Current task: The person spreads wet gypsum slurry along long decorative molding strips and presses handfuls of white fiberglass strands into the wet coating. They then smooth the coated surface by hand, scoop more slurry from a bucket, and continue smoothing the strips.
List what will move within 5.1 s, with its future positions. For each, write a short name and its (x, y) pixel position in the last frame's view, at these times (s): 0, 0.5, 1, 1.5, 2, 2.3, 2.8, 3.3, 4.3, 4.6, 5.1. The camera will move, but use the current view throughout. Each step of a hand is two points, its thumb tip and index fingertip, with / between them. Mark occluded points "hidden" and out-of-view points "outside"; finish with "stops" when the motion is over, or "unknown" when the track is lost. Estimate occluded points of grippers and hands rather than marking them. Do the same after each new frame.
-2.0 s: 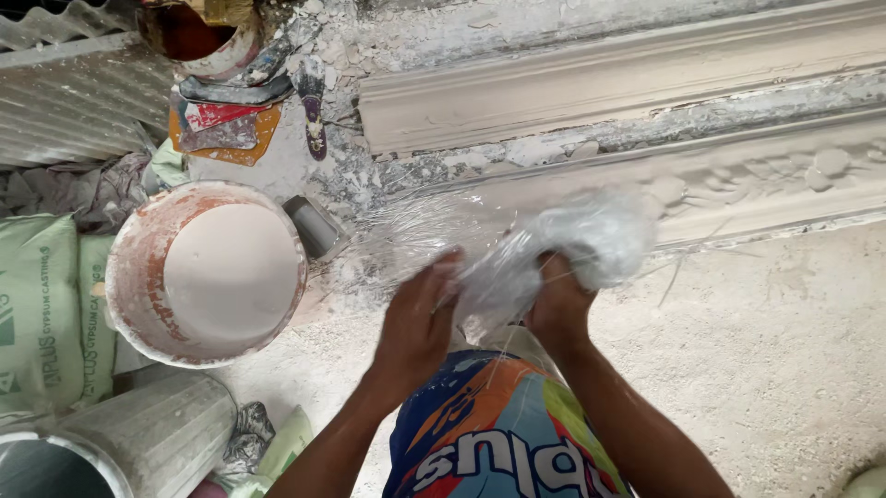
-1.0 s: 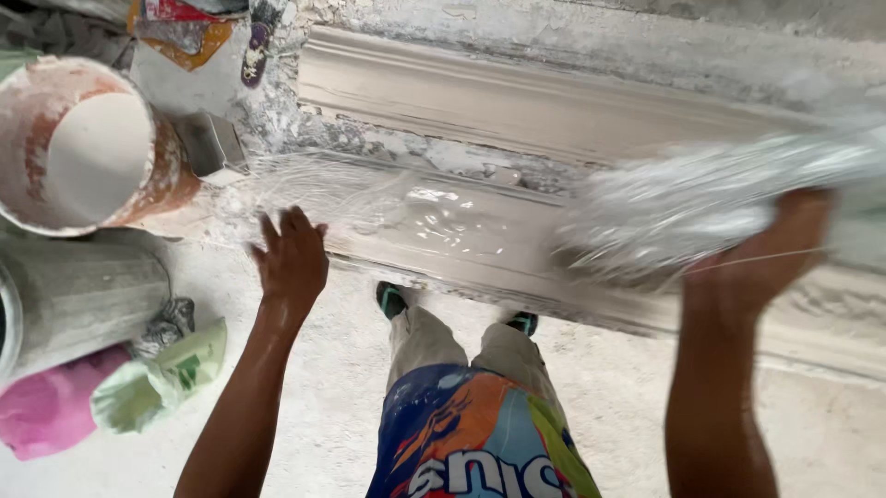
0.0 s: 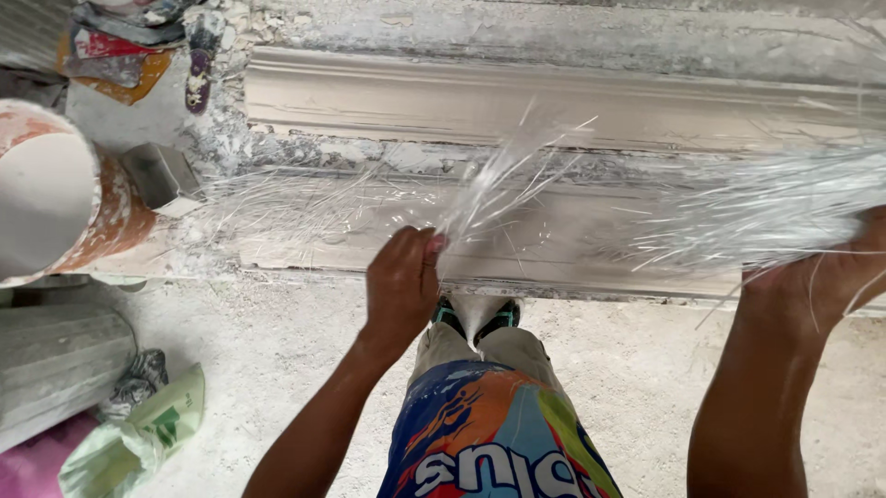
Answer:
bundle of white fiberglass strands: (789, 205) (790, 231) (695, 201) (749, 177) (694, 220) (872, 225) outside outside outside outside outside
left hand: (434, 245)/(438, 244) (393, 260)/(394, 241) (324, 255)/(323, 238) (408, 249)/(414, 253) (487, 277)/(496, 277) (478, 235)/(456, 212) (515, 260)/(501, 241) (562, 267)/(560, 261) (707, 296)/(709, 295) (702, 285)/(680, 253) (707, 282)/(684, 266)
right hand: (826, 207)/(849, 179) (807, 249)/(790, 236) (666, 220)/(670, 237) (775, 207)/(754, 183) (689, 228)/(679, 225) outside outside outside outside outside outside

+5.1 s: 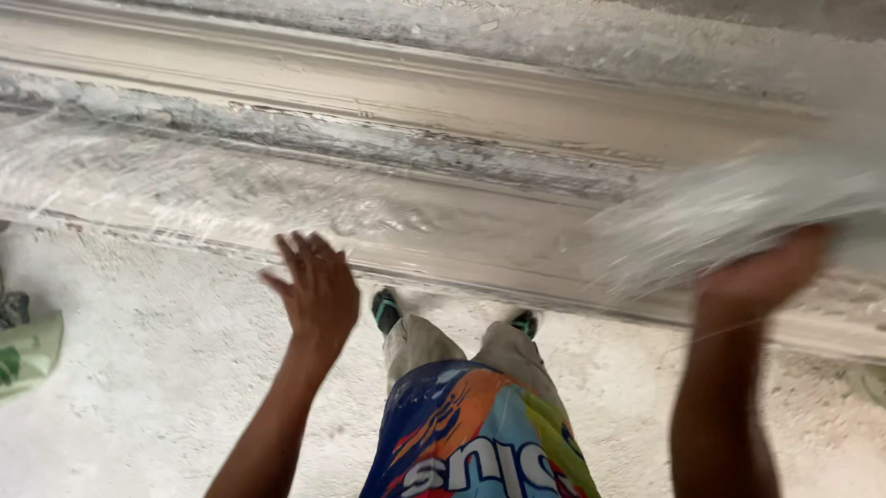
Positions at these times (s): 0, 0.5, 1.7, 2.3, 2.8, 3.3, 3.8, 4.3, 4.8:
bundle of white fiberglass strands: (755, 205) (828, 151) outside outside outside outside outside outside outside
left hand: (351, 257)/(324, 237) (374, 249)/(353, 254) (457, 254)/(453, 248) (489, 269)/(488, 256) (622, 299)/(620, 301) (704, 339)/(698, 313) (577, 269)/(566, 279) (720, 358)/(734, 345) (813, 365)/(802, 331)
right hand: (819, 221)/(779, 196) outside/(838, 146) outside outside outside outside/(831, 243) outside outside/(867, 272) outside

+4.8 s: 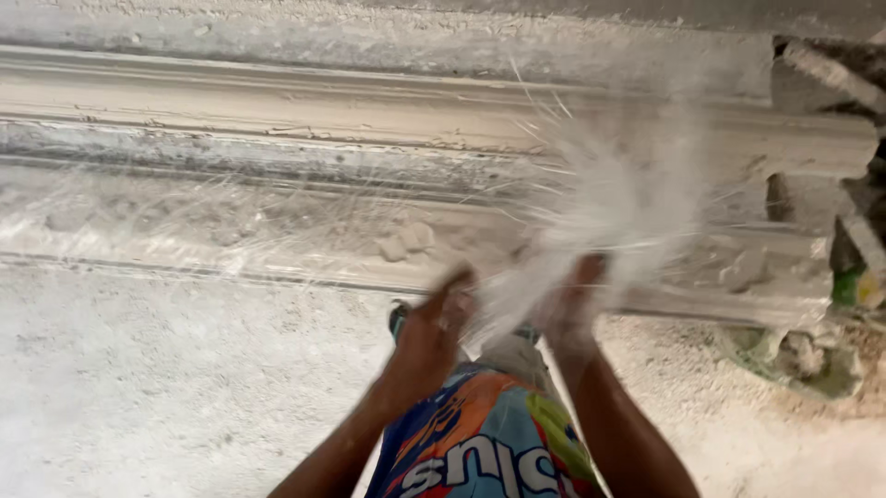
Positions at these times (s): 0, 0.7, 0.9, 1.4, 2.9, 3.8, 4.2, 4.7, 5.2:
bundle of white fiberglass strands: (602, 221) (670, 203) (847, 187) outside outside outside outside stops
left hand: (458, 312)/(457, 282) (525, 321)/(530, 313) (450, 274)/(450, 274) (517, 288)/(516, 291) (580, 284)/(546, 264) (727, 326)/(728, 328) (693, 286)/(680, 296) (569, 281)/(549, 293) (756, 317)/(750, 321)
right hand: (588, 242)/(557, 239) (655, 230)/(622, 231) outside/(832, 176) (857, 234)/(807, 225) outside outside outside outside outside

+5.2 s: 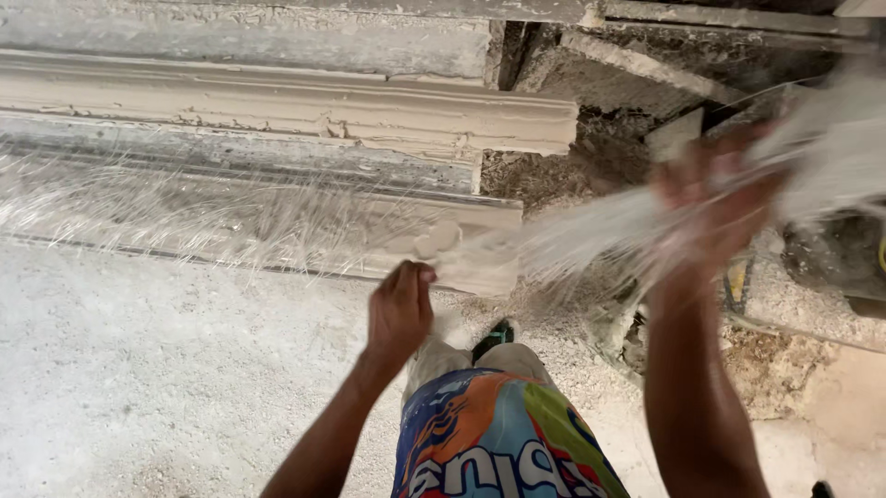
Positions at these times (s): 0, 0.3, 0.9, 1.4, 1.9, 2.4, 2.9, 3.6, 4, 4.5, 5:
bundle of white fiberglass strands: (755, 180) (793, 197) (849, 205) (739, 214) (857, 261) (807, 248) (815, 270) (769, 191) (738, 177) (485, 153) (222, 98)
left hand: (427, 272)/(431, 277) (405, 249)/(376, 229) (464, 221)/(450, 227) (507, 245)/(504, 210) (445, 248)/(435, 241) (479, 274)/(475, 275) (430, 273)/(424, 255) (398, 254)/(396, 256) (298, 237)/(297, 234) (154, 218)/(157, 215) outside
right hand: (801, 157)/(746, 160) (856, 185)/(820, 151) outside (710, 232)/(697, 205) outside/(869, 230) (785, 246)/(775, 213) (808, 264)/(787, 235) (844, 181)/(837, 145) (762, 160)/(735, 157) (487, 145)/(465, 146) (219, 86)/(201, 92)

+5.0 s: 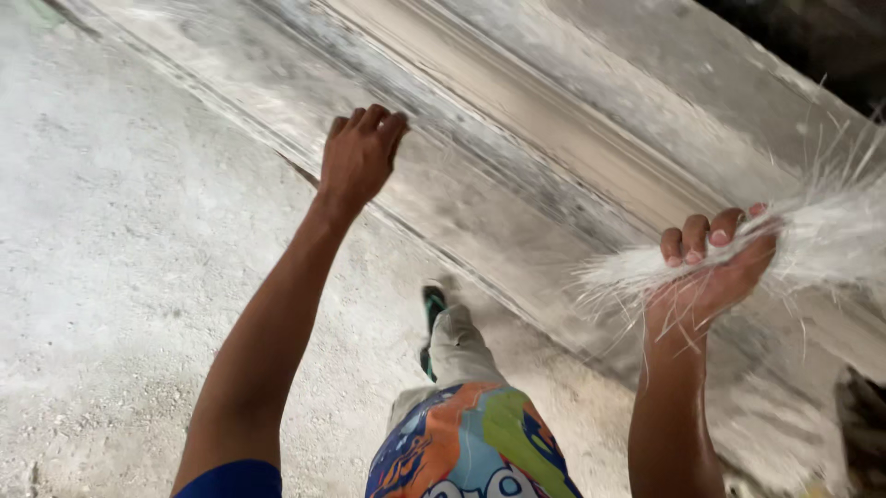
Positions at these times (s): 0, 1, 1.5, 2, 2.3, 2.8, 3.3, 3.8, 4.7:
bundle of white fiberglass strands: (775, 246) (438, 2) outside outside outside outside outside outside hidden
left hand: (405, 127)/(404, 117) (187, 6)/(182, 20) outside/(180, 20) outside outside outside outside outside outside
right hand: (769, 229)/(745, 223) outside outside outside outside outside outside outside outside

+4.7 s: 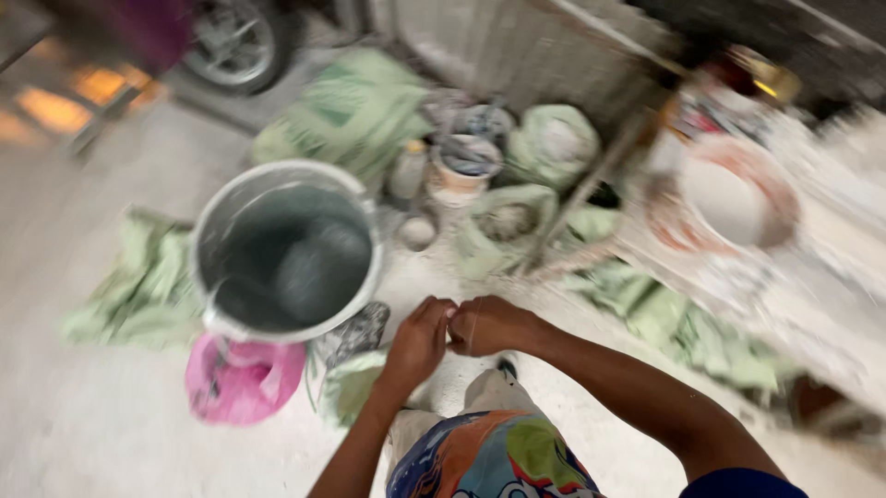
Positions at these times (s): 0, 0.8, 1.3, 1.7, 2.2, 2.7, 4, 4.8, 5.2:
gray square scoop: (767, 234) (767, 234) (767, 234) (767, 234) (789, 219) outside (685, 215) (785, 197) (823, 255)
left hand: (449, 312)/(452, 307) (834, 400)/(834, 393) (791, 300)/(795, 290) (683, 253)/(680, 260) (742, 229)/(722, 217) (831, 208)/(806, 190) (666, 227)/(657, 207) (728, 200)/(718, 186) (769, 247)/(752, 237)
right hand: (457, 345)/(475, 342) (757, 392)/(757, 389) (859, 393)/(852, 405) (818, 335)/(802, 347) (832, 309)/(813, 316) (843, 247)/(859, 213) (791, 295)/(775, 287) (852, 328)/(830, 319) outside/(870, 383)

